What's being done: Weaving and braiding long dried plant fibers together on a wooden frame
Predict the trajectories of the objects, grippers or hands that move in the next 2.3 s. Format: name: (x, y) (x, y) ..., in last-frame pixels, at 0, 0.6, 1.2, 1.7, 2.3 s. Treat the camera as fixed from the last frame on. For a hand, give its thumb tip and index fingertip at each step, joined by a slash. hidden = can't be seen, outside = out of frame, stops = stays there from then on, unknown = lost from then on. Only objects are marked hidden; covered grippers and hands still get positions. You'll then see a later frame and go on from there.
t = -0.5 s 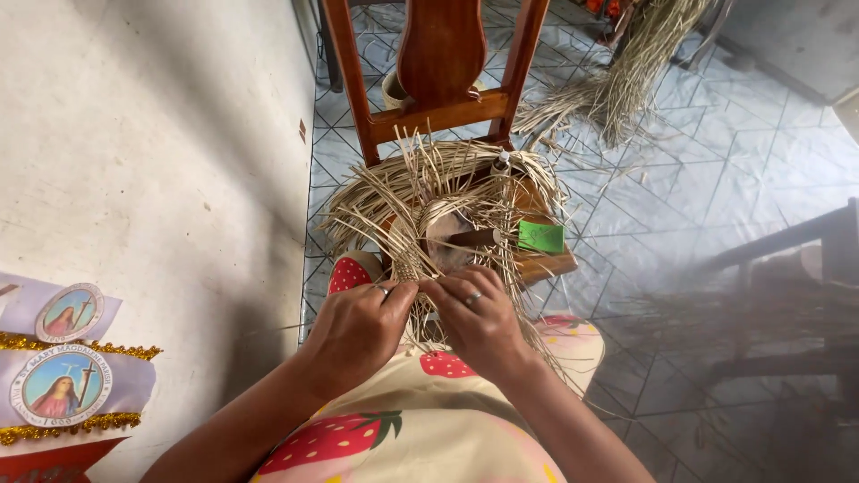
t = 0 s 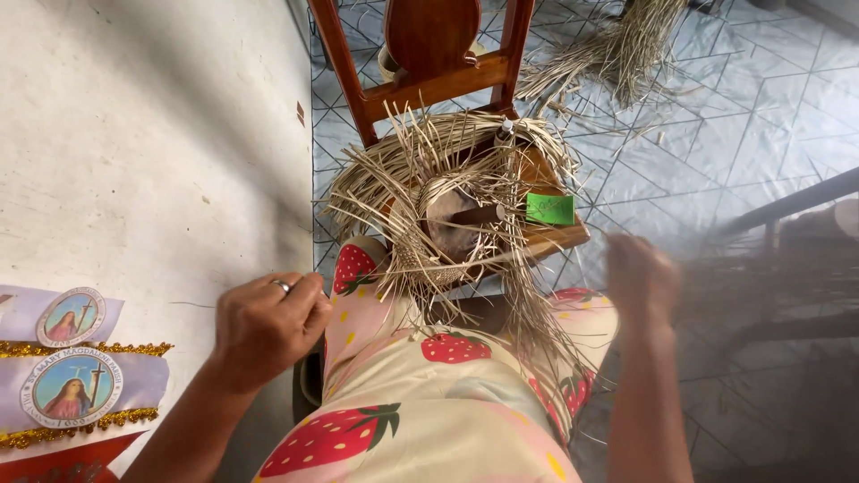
single dried fiber strand: (374, 282) (309, 299) (388, 307) (438, 312) (401, 237)
left hand: (320, 287)/(314, 297) (390, 306)/(391, 297) (453, 394)/(471, 374) (422, 305)/(429, 301) (411, 247)/(410, 248)
right hand: (610, 243)/(604, 238) (457, 339)/(455, 345) (500, 338)/(494, 332) (542, 320)/(540, 315) (427, 239)/(432, 242)

